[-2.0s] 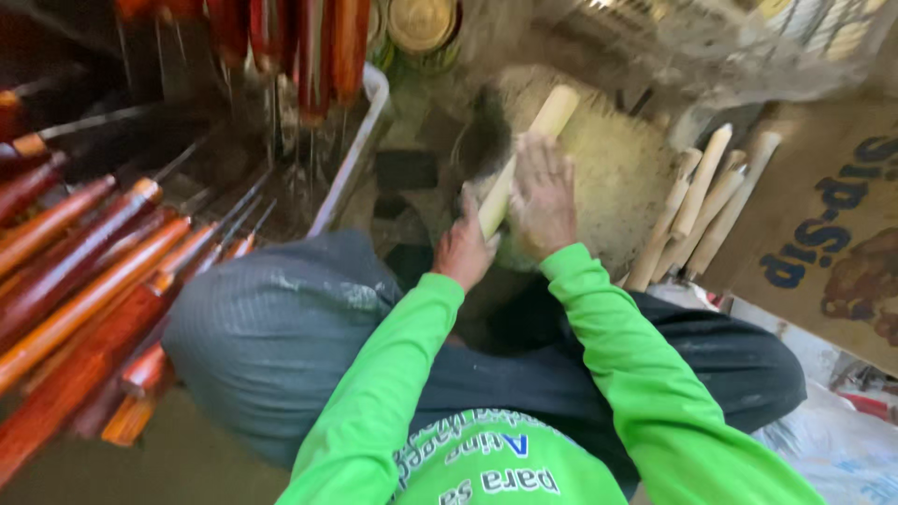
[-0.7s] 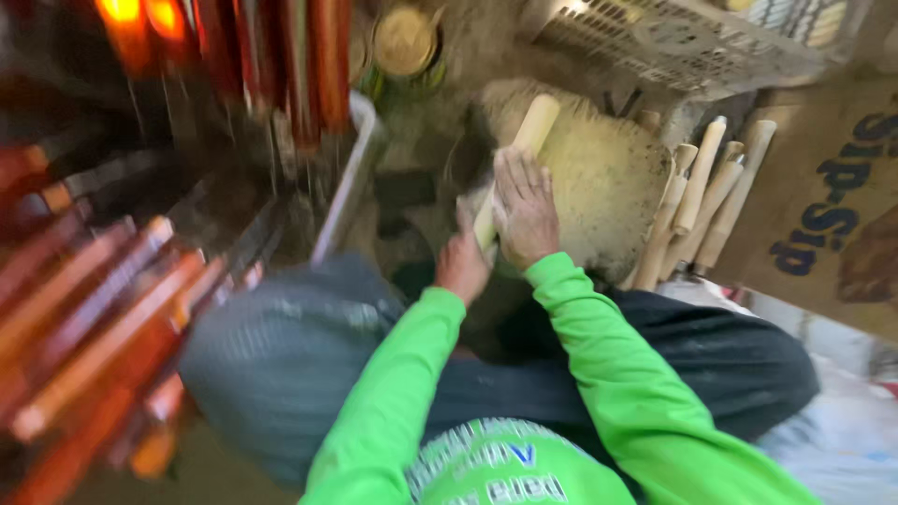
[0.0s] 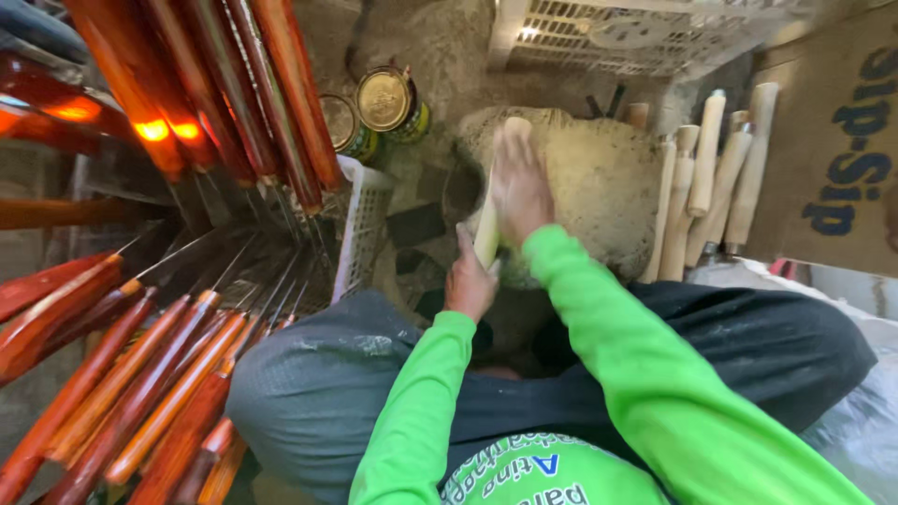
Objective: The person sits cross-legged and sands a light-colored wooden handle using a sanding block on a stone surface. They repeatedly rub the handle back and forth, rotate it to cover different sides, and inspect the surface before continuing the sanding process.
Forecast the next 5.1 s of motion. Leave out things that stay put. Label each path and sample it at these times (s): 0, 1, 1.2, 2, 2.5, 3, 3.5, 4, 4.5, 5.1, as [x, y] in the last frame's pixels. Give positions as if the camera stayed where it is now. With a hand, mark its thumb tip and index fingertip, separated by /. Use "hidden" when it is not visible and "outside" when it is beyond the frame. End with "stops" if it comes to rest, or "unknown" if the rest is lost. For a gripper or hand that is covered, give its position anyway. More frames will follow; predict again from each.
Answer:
light-colored wooden handle: [498, 196] [492, 199] [494, 192] [493, 199] [494, 203] [497, 198] [499, 211] [502, 203] [495, 204] [495, 218]
left hand: [501, 263]/[454, 222] [494, 265]/[449, 225] [493, 267]/[450, 224] [494, 270]/[451, 228] [497, 271]/[453, 229] [503, 266]/[454, 223] [508, 278]/[464, 237] [510, 278]/[464, 236] [507, 269]/[460, 229] [510, 285]/[460, 246]
right hand: [494, 172]/[499, 126] [489, 181]/[488, 136] [496, 166]/[498, 116] [495, 162]/[498, 118] [492, 180]/[495, 138] [498, 152]/[497, 92] [504, 185]/[495, 137] [489, 203]/[489, 158] [486, 144]/[484, 98] [483, 199]/[479, 154]

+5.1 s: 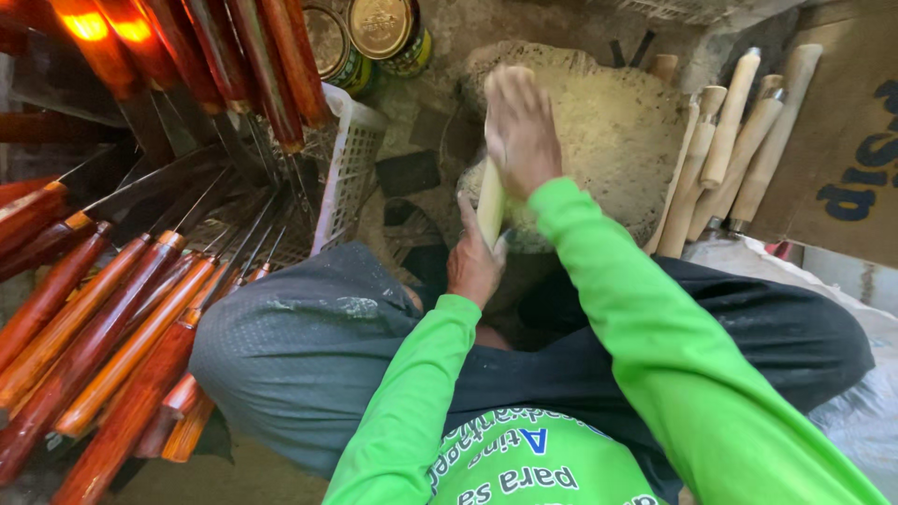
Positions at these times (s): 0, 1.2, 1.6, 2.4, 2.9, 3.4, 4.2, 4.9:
right hand: [486, 143]/[486, 89] [487, 167]/[491, 113] [488, 173]/[488, 117] [487, 158]/[493, 108] [487, 168]/[486, 117] [487, 168]/[486, 122] [493, 143]/[496, 90] [495, 137]/[492, 87]

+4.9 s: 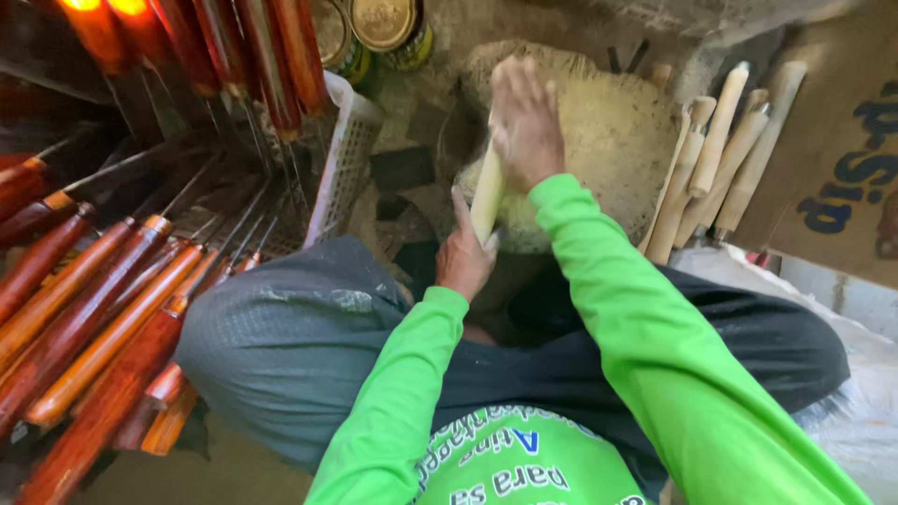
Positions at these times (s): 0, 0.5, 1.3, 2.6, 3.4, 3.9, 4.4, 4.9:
light-colored wooden handle: [495, 160] [494, 154] [508, 160] [511, 157] [508, 146] [514, 160] stops
reddish-brown sandpaper piece: hidden hidden hidden hidden [528, 69] [551, 176] [491, 178] [486, 178]
left hand: [496, 237]/[450, 187] [496, 236]/[447, 187] [496, 243]/[467, 185] [503, 242]/[472, 187] [502, 236]/[469, 182] [506, 236]/[458, 183] [477, 185]/[471, 169] [477, 174]/[462, 167]
right hand: [492, 136]/[491, 85] [485, 124]/[487, 62] [486, 182]/[491, 130] [490, 167]/[492, 117] [523, 62]/[509, 27] [574, 176]/[564, 162] [505, 180]/[504, 167] [496, 186]/[508, 169]

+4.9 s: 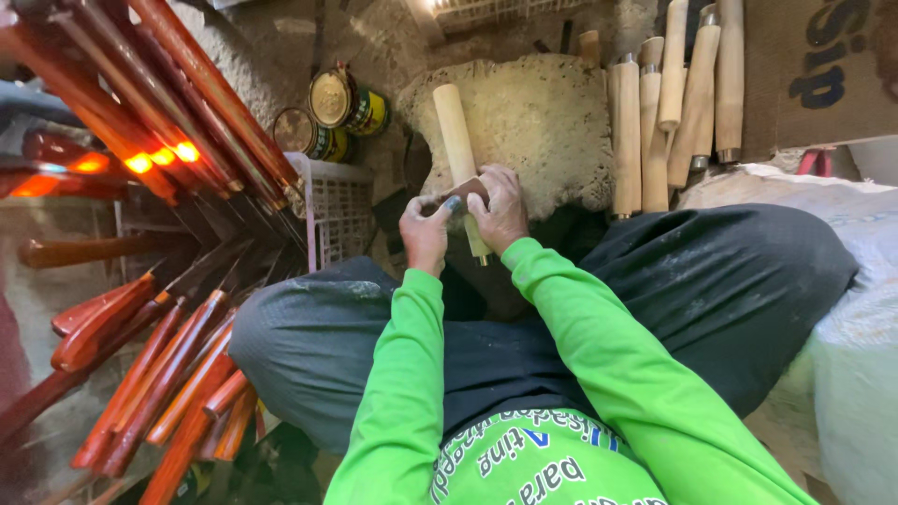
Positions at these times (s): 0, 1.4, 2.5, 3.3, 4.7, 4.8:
light-colored wooden handle: [462, 168] [467, 152] [477, 166] [493, 162] [484, 147] [491, 151]
reddish-brown sandpaper piece: [462, 195] [447, 153] [464, 142] [447, 120] [510, 171] [515, 175]
left hand: [455, 196]/[443, 195] [445, 168]/[446, 156] [465, 133]/[448, 93] [451, 122]/[435, 74] [494, 154]/[481, 116] [523, 181]/[507, 141]
right hand: [469, 198]/[475, 180] [494, 218]/[496, 167] [503, 228]/[506, 171] [530, 196]/[533, 138] [532, 180]/[526, 140] [543, 207]/[533, 164]

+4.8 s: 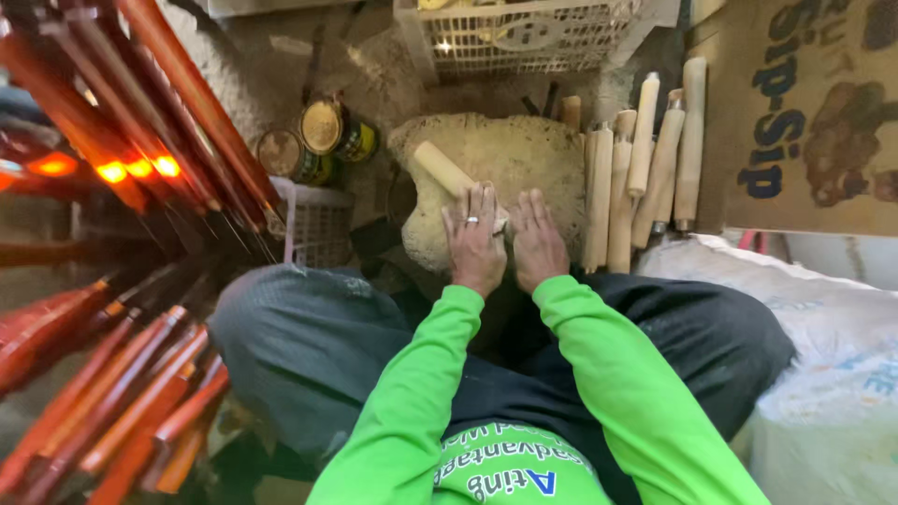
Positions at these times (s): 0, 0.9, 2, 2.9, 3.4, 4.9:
light-colored wooden handle: [474, 194] [478, 196] [517, 188] [530, 194] [530, 199] [524, 204]
left hand: [502, 226]/[491, 187] [515, 218]/[496, 177] [489, 199]/[472, 172] [504, 203]/[486, 178] [515, 207]/[492, 171] [489, 194]/[471, 170]
right hand: [518, 250]/[513, 209] [524, 209]/[516, 168] [565, 158]/[544, 143] [581, 181]/[564, 169] [592, 191]/[576, 185] [583, 205]/[575, 199]

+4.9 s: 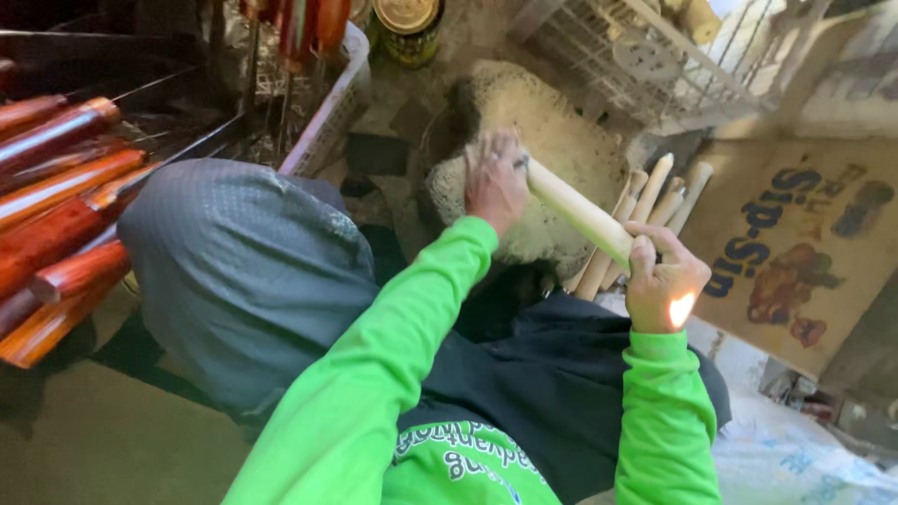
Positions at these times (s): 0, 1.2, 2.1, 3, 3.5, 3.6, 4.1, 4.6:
light-colored wooden handle: [572, 205] [570, 201] [567, 203] [570, 184] [576, 174] [583, 183] [581, 199] [564, 192]
left hand: [532, 175]/[528, 141] [575, 236]/[577, 189] [565, 237]/[568, 190] [563, 213]/[579, 170] [560, 200]/[584, 175] [537, 183]/[544, 146] [531, 177]/[530, 133] [530, 162]/[524, 127]
right hand: [644, 237]/[633, 228] [631, 235]/[632, 219] [629, 240]/[625, 228] [629, 193]/[633, 204] [648, 179]/[644, 181] [647, 182]/[640, 184] [638, 216]/[634, 220] [620, 214]/[620, 205]

